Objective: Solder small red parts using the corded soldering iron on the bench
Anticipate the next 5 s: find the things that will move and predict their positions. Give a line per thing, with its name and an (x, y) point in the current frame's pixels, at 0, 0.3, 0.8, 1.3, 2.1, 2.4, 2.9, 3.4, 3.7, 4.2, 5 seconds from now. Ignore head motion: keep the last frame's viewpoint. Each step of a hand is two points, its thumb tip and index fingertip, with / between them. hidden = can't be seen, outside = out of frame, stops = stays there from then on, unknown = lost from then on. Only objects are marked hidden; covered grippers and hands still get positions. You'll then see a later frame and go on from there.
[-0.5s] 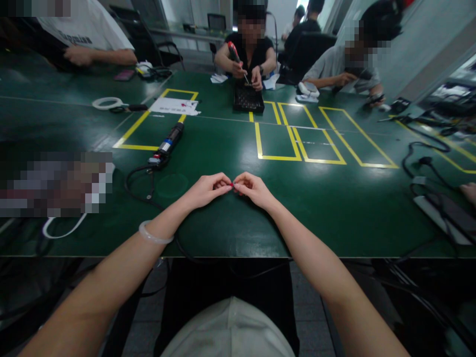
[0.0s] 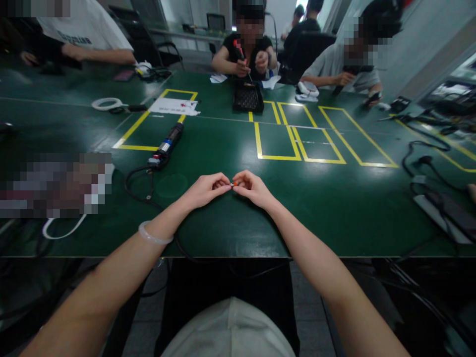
black corded soldering iron with blue label: (167, 145) (167, 145) (167, 145) (167, 145) (171, 145) (171, 144) (201, 154) (238, 169) (239, 169) (240, 169) (239, 163)
left hand: (232, 188)/(230, 188) (232, 191)/(230, 186) (232, 189)/(230, 187) (215, 174)/(214, 175) (177, 164)/(157, 165) (179, 166)/(162, 165) (201, 174)/(188, 170) (227, 192)/(223, 179) (228, 192)/(223, 180) (229, 192)/(224, 179) (227, 180)/(220, 172)

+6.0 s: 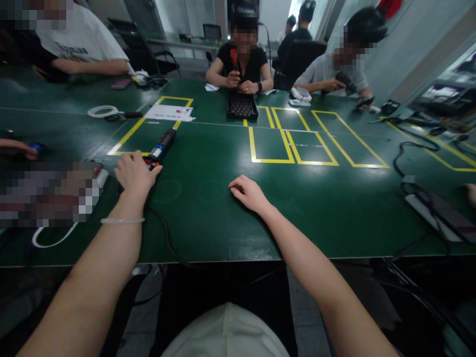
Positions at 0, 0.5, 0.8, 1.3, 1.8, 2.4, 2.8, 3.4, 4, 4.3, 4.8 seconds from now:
small red part: hidden hidden hidden (195, 171) (224, 191) (227, 186) stops
left hand: (162, 164)/(139, 156) (161, 166)/(150, 161) (159, 164)/(150, 161) (195, 166)/(197, 164) (226, 188)/(231, 175) (227, 190)/(226, 191) (227, 190)/(226, 189) (226, 189)/(224, 187) (161, 163)/(141, 155) (163, 166)/(145, 163) (163, 167)/(145, 167)

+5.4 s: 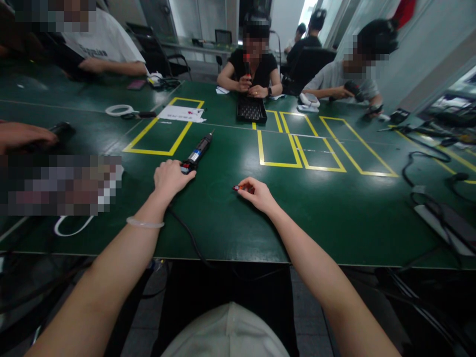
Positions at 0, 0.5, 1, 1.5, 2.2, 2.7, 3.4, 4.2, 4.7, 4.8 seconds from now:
black corded soldering iron with blue label: (196, 154) (231, 166) (245, 175) (245, 175) (244, 171) (210, 155) (175, 148) stops
left hand: (196, 172)/(182, 167) (223, 185)/(214, 178) (235, 194)/(228, 185) (236, 196)/(229, 184) (231, 188)/(225, 178) (203, 171)/(192, 167) (173, 165)/(157, 156) (205, 169)/(206, 165) (235, 192)/(240, 176) (233, 188)/(239, 178)

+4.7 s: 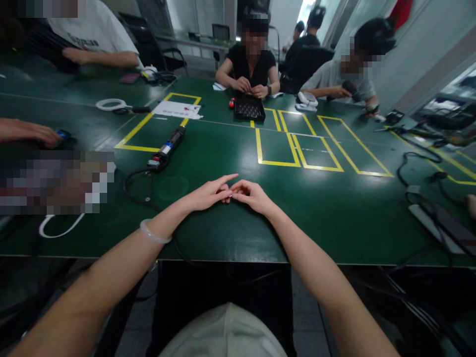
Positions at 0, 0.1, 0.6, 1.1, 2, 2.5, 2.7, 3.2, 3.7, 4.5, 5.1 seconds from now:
black corded soldering iron with blue label: (168, 147) (168, 147) (168, 147) (168, 147) (168, 147) (168, 147) (167, 148) (168, 148) (185, 151) (240, 173) (241, 173)
left hand: (233, 192)/(238, 175) (232, 187)/(237, 177) (233, 190)/(232, 191) (234, 192)/(232, 188) (226, 183)/(227, 183) (165, 167)/(146, 157) (170, 167)/(150, 160) (169, 166)/(151, 165) (186, 172)/(173, 165) (229, 195)/(224, 182) (229, 194)/(224, 182)

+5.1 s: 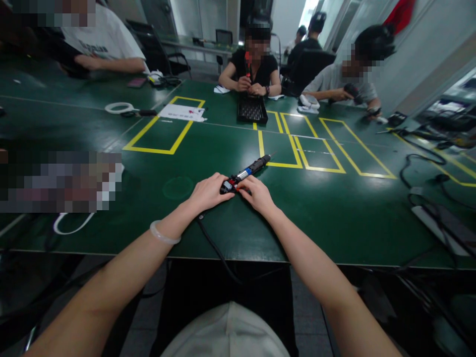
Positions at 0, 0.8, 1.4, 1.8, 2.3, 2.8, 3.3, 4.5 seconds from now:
black corded soldering iron with blue label: (245, 174) (246, 171) (205, 152) (173, 145) stops
small red part: (236, 186) hidden hidden hidden hidden hidden (218, 169) (245, 184)
left hand: (233, 194)/(228, 182) (232, 187)/(227, 177) (199, 167)/(186, 163) (174, 161)/(154, 160) (176, 164)/(167, 160) (173, 160)/(166, 158) (217, 165)/(219, 163) (245, 186)/(244, 184)
right hand: (240, 190)/(238, 191) (239, 191)/(233, 187) (246, 187)/(242, 181) (247, 186)/(243, 185) (246, 186)/(243, 187) (246, 186)/(243, 187) (245, 185)/(242, 186) (247, 183)/(247, 183)

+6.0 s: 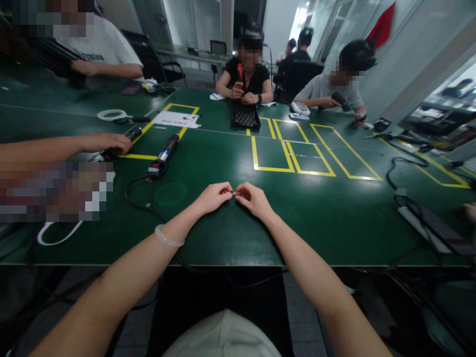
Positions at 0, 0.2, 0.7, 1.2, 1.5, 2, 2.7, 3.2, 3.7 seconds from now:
black corded soldering iron with blue label: (164, 156) (164, 156) (165, 154) (165, 154) (176, 155) (221, 168) (240, 178) stops
left hand: (232, 195)/(231, 197) (232, 194)/(231, 196) (171, 166)/(154, 163) (168, 172)/(154, 168) (179, 175)/(168, 170) (215, 189)/(212, 176) (232, 201)/(231, 184) (234, 198)/(230, 184) (231, 195)/(228, 179)

